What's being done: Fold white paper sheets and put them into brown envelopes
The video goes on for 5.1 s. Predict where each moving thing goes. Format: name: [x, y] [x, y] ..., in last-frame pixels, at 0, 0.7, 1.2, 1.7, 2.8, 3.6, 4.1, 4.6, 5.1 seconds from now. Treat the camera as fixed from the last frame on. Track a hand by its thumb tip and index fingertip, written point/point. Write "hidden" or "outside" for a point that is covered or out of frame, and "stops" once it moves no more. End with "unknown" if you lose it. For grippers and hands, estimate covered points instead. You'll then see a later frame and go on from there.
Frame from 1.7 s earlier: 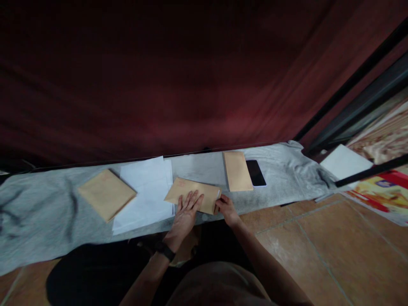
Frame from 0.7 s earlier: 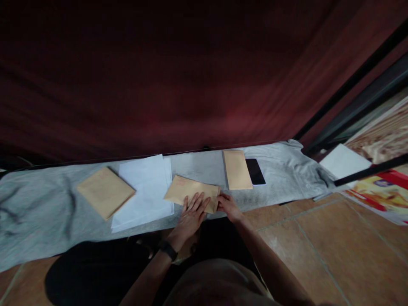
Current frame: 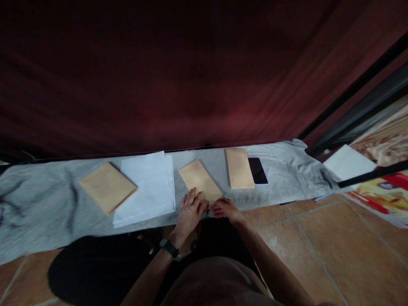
left hand: [201, 204]/[202, 194] [202, 210]/[198, 198] [200, 210]/[200, 199] [191, 184]/[189, 173] [209, 177]/[208, 166] [212, 192]/[213, 181] [214, 204]/[217, 192] [210, 194]/[214, 186] [210, 173]/[209, 163]
right hand: [214, 200]/[213, 205] [219, 200]/[213, 193] stops

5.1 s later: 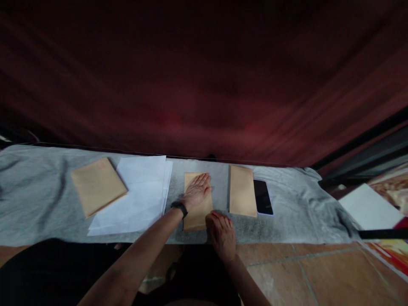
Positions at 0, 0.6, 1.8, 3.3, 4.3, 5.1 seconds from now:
left hand: [210, 189]/[211, 178] [210, 206]/[212, 193] [199, 242]/[206, 225] [191, 234]/[198, 228] [187, 239]/[199, 225] [192, 238]/[200, 224]
right hand: [214, 226]/[209, 216] [214, 227]/[209, 217] [203, 204]/[200, 191] [208, 230]/[203, 224] [195, 244]/[194, 226] [211, 237]/[208, 223]

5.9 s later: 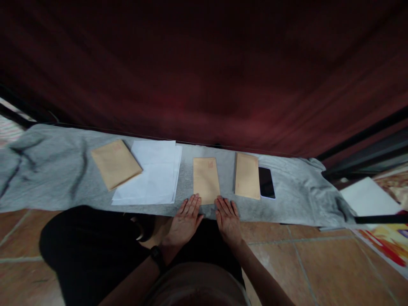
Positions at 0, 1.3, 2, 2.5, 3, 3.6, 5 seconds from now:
left hand: [201, 215]/[203, 199] [200, 201]/[199, 190] [209, 197]/[205, 188] [205, 198]/[202, 186] [196, 198]/[196, 187] [218, 179]/[220, 170] [208, 223]/[210, 204]
right hand: [218, 212]/[216, 200] [217, 211]/[215, 200] [220, 198]/[214, 205] [212, 203]/[206, 208] [209, 216]/[208, 201] [207, 215]/[209, 201] [212, 213]/[209, 200]

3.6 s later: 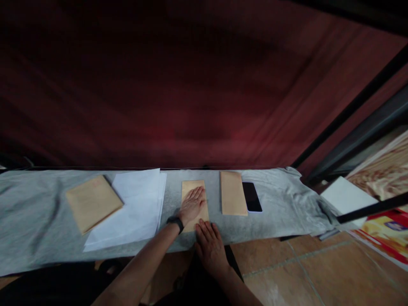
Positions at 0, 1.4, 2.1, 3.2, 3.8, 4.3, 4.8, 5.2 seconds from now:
left hand: [205, 201]/[206, 192] [198, 254]/[198, 231] [204, 246]/[206, 227] [187, 239]/[188, 223] [182, 227]/[182, 211] [183, 223]/[184, 213] [206, 198]/[204, 188] [206, 196]/[206, 187]
right hand: [196, 244]/[196, 227] [201, 240]/[196, 226] [193, 199]/[195, 188] [203, 247]/[200, 227] [200, 246]/[199, 227] [205, 245]/[199, 229] [206, 242]/[200, 228] [206, 241]/[200, 227]

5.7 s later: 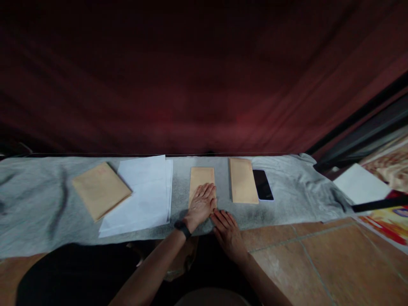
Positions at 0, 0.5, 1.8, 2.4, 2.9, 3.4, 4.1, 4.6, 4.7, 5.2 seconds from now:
left hand: [215, 200]/[216, 189] [214, 222]/[216, 206] [206, 242]/[203, 217] [200, 238]/[199, 217] [203, 237]/[199, 217] [216, 207]/[213, 192] [218, 182]/[214, 171] [216, 194]/[215, 182] [216, 197]/[216, 185] [213, 215]/[215, 201]
right hand: [217, 229]/[211, 216] [217, 229]/[212, 217] [215, 233]/[213, 216] [203, 235]/[201, 218] [215, 231]/[212, 216] stops

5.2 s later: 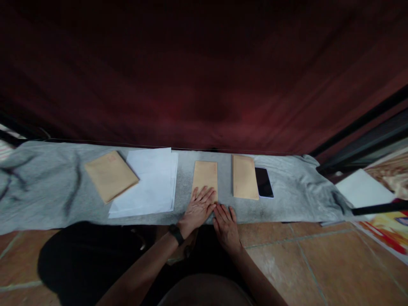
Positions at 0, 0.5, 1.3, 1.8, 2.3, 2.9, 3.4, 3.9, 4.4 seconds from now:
left hand: [214, 206]/[217, 193] [210, 224]/[208, 205] [205, 224]/[203, 205] [210, 223]/[210, 205] [206, 221]/[206, 202] [203, 221]/[200, 201] [199, 220]/[204, 203] [202, 219]/[199, 201] [209, 219]/[207, 201]
right hand: [216, 220]/[212, 208] [216, 220]/[213, 207] [213, 219]/[212, 206] [216, 219]/[215, 206] [217, 219]/[215, 206] [217, 219]/[215, 206] [204, 220]/[203, 206] [212, 219]/[210, 205] [214, 219]/[211, 205]

